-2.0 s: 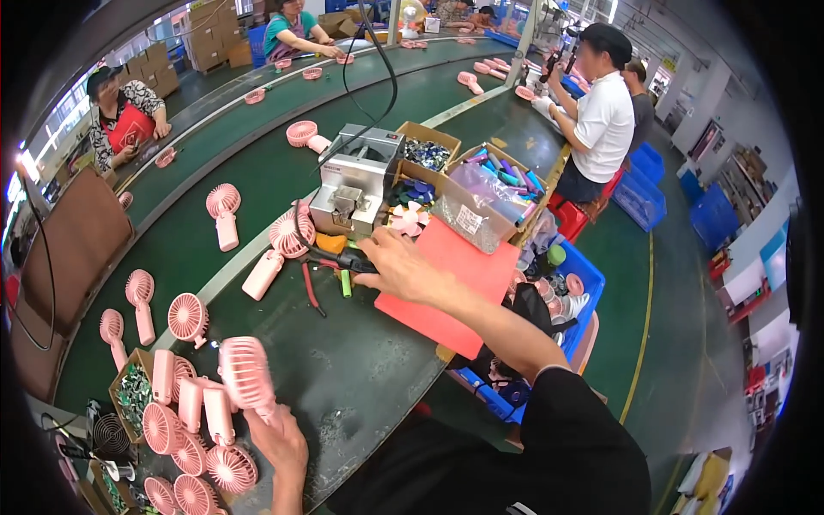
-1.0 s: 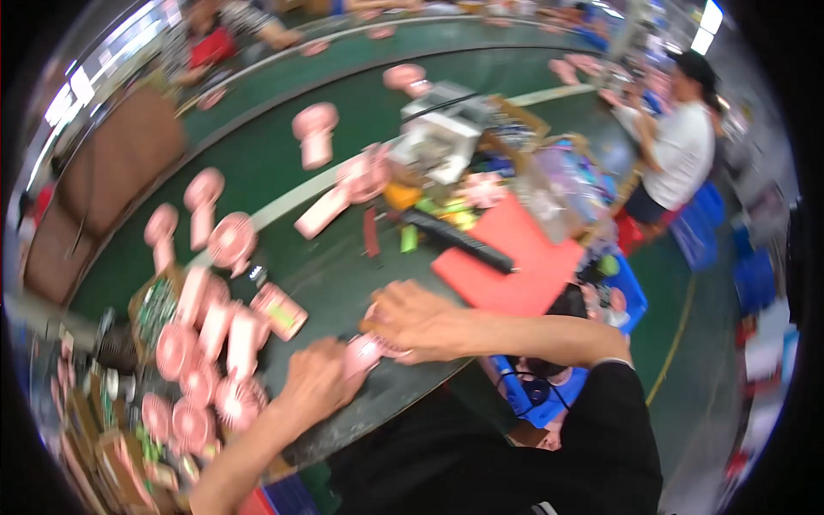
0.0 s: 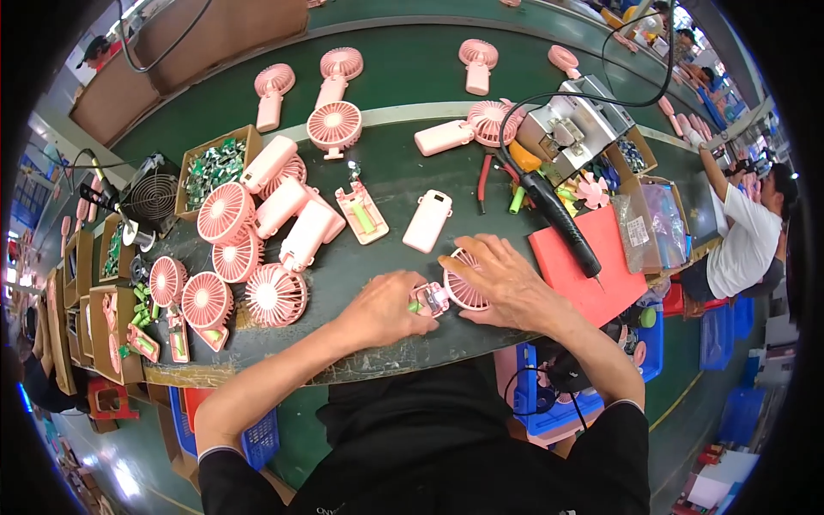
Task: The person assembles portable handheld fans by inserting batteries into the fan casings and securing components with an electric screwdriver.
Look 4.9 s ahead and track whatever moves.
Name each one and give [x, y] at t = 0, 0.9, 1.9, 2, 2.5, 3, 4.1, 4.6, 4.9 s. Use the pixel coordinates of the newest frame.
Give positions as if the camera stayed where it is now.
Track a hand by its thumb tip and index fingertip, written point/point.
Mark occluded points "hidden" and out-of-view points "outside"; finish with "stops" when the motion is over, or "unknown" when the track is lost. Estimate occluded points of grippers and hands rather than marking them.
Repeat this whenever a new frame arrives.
pink handheld fan: [448, 290] [387, 327] [435, 261] [436, 260] [434, 260] [433, 257] [403, 270] [419, 276] [426, 277]
pink fan handle cover: [427, 220] [433, 244] [473, 267] [475, 266] [472, 267] [472, 270] [473, 263] [473, 263] [480, 260]
left hand: [430, 317]/[421, 288] [388, 345]/[394, 349] [444, 277]/[455, 273] [444, 274]/[456, 271] [443, 273]/[452, 268] [443, 271]/[452, 267] [397, 274]/[408, 276] [428, 294]/[437, 294] [431, 291]/[441, 290]
right hand: [469, 311]/[446, 263] [452, 253]/[444, 243] [477, 254]/[477, 248] [477, 253]/[479, 246] [475, 260]/[472, 250] [471, 253]/[471, 246] [583, 444]/[579, 445] [630, 357]/[625, 358] [482, 275]/[502, 247]

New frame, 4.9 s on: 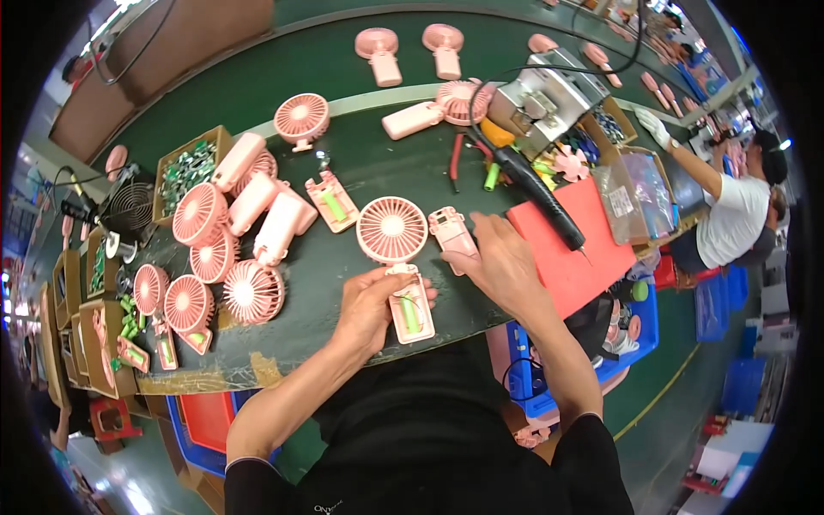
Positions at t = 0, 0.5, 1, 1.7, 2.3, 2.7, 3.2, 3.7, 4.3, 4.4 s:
pink handheld fan: [400, 261] [408, 252] [412, 241] [426, 237] [408, 236] [381, 227] [397, 250] [380, 227] [409, 222] [411, 225]
pink fan handle cover: [455, 239] [475, 261] [440, 269] [456, 265] [433, 262] [414, 275] [417, 303] [401, 274] stops
black electric screwdriver: [541, 197] [541, 197] [541, 197] [541, 197] [541, 197] [541, 197] [541, 197] [541, 197] [559, 179] [556, 175]
left hand: [406, 275]/[417, 274] [399, 250]/[428, 262] [409, 242]/[442, 246] [418, 245]/[442, 249] [413, 243]/[423, 243] [393, 249]/[403, 240] [399, 279]/[406, 276] [423, 276]/[410, 244] [428, 269]/[428, 235] [430, 269]/[432, 240]
right hand: [458, 255]/[477, 226] [482, 254]/[466, 241] [448, 283]/[451, 245] [448, 283]/[451, 252] [425, 283]/[444, 264] [431, 325]/[415, 267] [403, 344]/[393, 333] [413, 317]/[425, 257] [557, 157]/[545, 146] [587, 133]/[550, 126]

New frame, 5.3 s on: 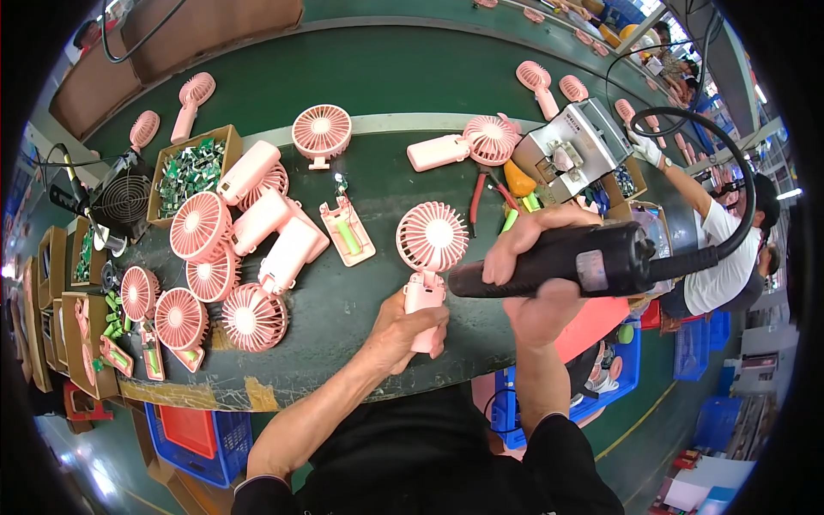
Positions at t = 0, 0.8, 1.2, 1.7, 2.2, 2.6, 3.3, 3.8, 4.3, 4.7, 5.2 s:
pink handheld fan: [429, 267] [426, 271] [421, 257] [410, 262] [455, 333] [479, 276] [433, 270] [435, 121] [438, 58] stops
pink fan handle cover: [424, 312] [421, 315] [416, 314] [405, 304] [450, 338] [465, 319] [435, 318] [443, 149] [423, 74] stops
pink handheld fan: [467, 145] [467, 145] [467, 145] [467, 145] [467, 145] [467, 145] [467, 145] [467, 145] [462, 151] [440, 221] [438, 249]
pink fan handle cover: [438, 152] [438, 152] [438, 152] [438, 152] [438, 152] [438, 152] [438, 152] [438, 152] [426, 162] [498, 221] [443, 301]
black electric screwdriver: [556, 263] [561, 268] [491, 247] [489, 250] [613, 226] [591, 222] [584, 265] stops
left hand: [444, 313]/[440, 295] [446, 317]/[442, 299] [450, 318]/[447, 302] [449, 319]/[448, 303] [432, 306]/[437, 309] [425, 300]/[426, 272] [417, 292]/[419, 270] [423, 291]/[411, 269] [426, 287]/[426, 274] [440, 277]/[450, 253] [448, 286]/[448, 262]
right hand: [555, 291]/[540, 211] [558, 308]/[539, 210] [483, 279]/[491, 216] [509, 297]/[502, 216] [409, 283]/[436, 219] [538, 228]/[555, 211] [415, 328]/[412, 321] [448, 154]/[443, 172] [443, 167]/[429, 147] [490, 226]/[495, 189] [455, 310]/[462, 290]

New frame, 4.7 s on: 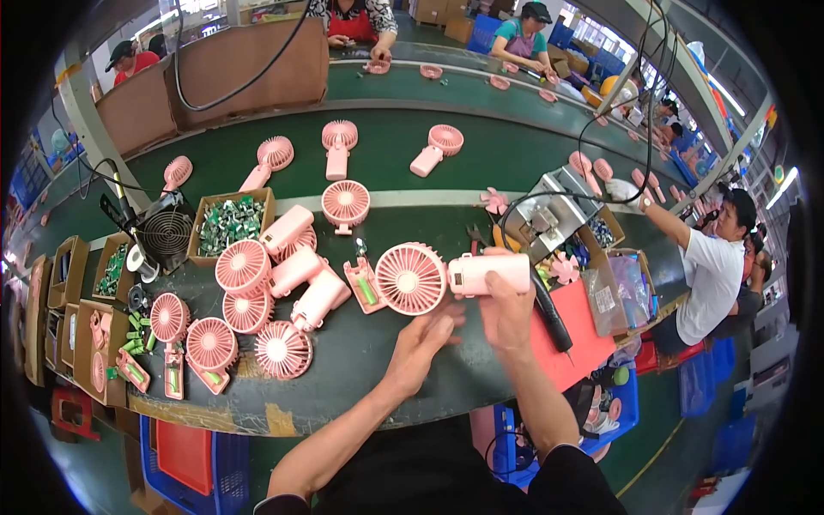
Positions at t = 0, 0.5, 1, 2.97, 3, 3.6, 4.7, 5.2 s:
pink handheld fan: [444, 277] [443, 301] [438, 304] [434, 317] [433, 317] [438, 314] [454, 334] [434, 366]
pink fan handle cover: [489, 274] [447, 343] [428, 344] [431, 352] [431, 352] [433, 353] [428, 347] [404, 366]
black electric screwdriver: [550, 313] [550, 313] [539, 289] [531, 321] [532, 320] [520, 313] [529, 290] [529, 290]
left hand: [444, 321]/[452, 304] [451, 329]/[451, 311] [434, 328]/[437, 313] [449, 356]/[443, 332] [449, 356]/[443, 331] [452, 356]/[446, 332] [427, 355]/[439, 318] [395, 382]/[401, 356]
right hand: [483, 277]/[486, 250] [457, 350]/[462, 334] [542, 311]/[551, 290] [520, 324]/[527, 288] [520, 324]/[528, 287] [511, 316]/[515, 271] [468, 343]/[477, 279] [448, 389]/[436, 353]

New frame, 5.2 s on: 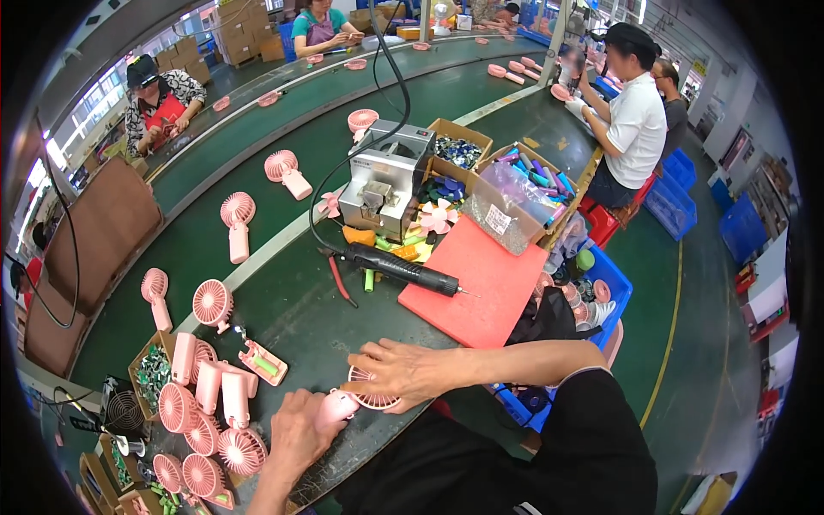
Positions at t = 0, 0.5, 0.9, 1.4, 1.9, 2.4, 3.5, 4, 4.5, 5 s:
pink handheld fan: [358, 394] [364, 395] [360, 393] [367, 391] [346, 442] [317, 436] [321, 409] [318, 406] [321, 405] [298, 392]
pink fan handle cover: [335, 409] [348, 402] [312, 361] [307, 354] [307, 354] [306, 350] [321, 345] [323, 349] [318, 351] [326, 366]
left hand: [339, 426]/[326, 403] [349, 418]/[335, 406] [305, 351]/[313, 376] [365, 420]/[342, 397] [348, 449]/[355, 451] [327, 450]/[336, 448] [329, 420]/[343, 416] [318, 414]/[339, 409] [328, 414]/[341, 410] [314, 405]/[322, 389]
right hand: [387, 405]/[345, 386] [396, 396]/[351, 379] [398, 396]/[356, 367] [399, 394]/[352, 375] [375, 419]/[317, 426] [326, 376]/[313, 363] [329, 337]/[321, 336] [321, 335]/[312, 330] [317, 336]/[317, 332] [314, 356]/[314, 349]

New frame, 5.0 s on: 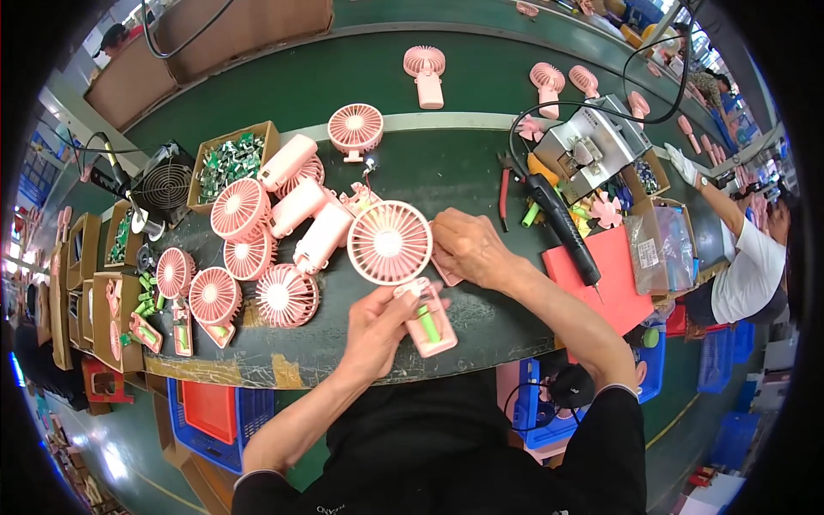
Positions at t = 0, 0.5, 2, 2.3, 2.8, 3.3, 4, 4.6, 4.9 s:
pink handheld fan: [403, 270] [386, 265] [391, 302] [404, 289] [415, 273] [422, 267] [404, 268] [418, 261] [433, 251]
pink fan handle cover: [445, 264] [432, 258] [432, 245] [484, 260] [449, 303] [454, 301] [441, 316] [441, 313] [432, 298]
left hand: [413, 295]/[428, 283] [395, 281]/[410, 271] [398, 320]/[411, 318] [409, 297]/[426, 297] [408, 273]/[441, 277] [422, 277]/[444, 277] [421, 292]/[428, 276] [428, 304]/[431, 266] [446, 294]/[445, 267]
right hand: [435, 246]/[440, 240] [492, 262]/[493, 264] [436, 265]/[455, 238] [484, 264]/[471, 259] [462, 317]/[463, 283] [456, 323]/[454, 289] [426, 358]/[422, 339] [415, 343]/[426, 309] [477, 313]/[499, 269]

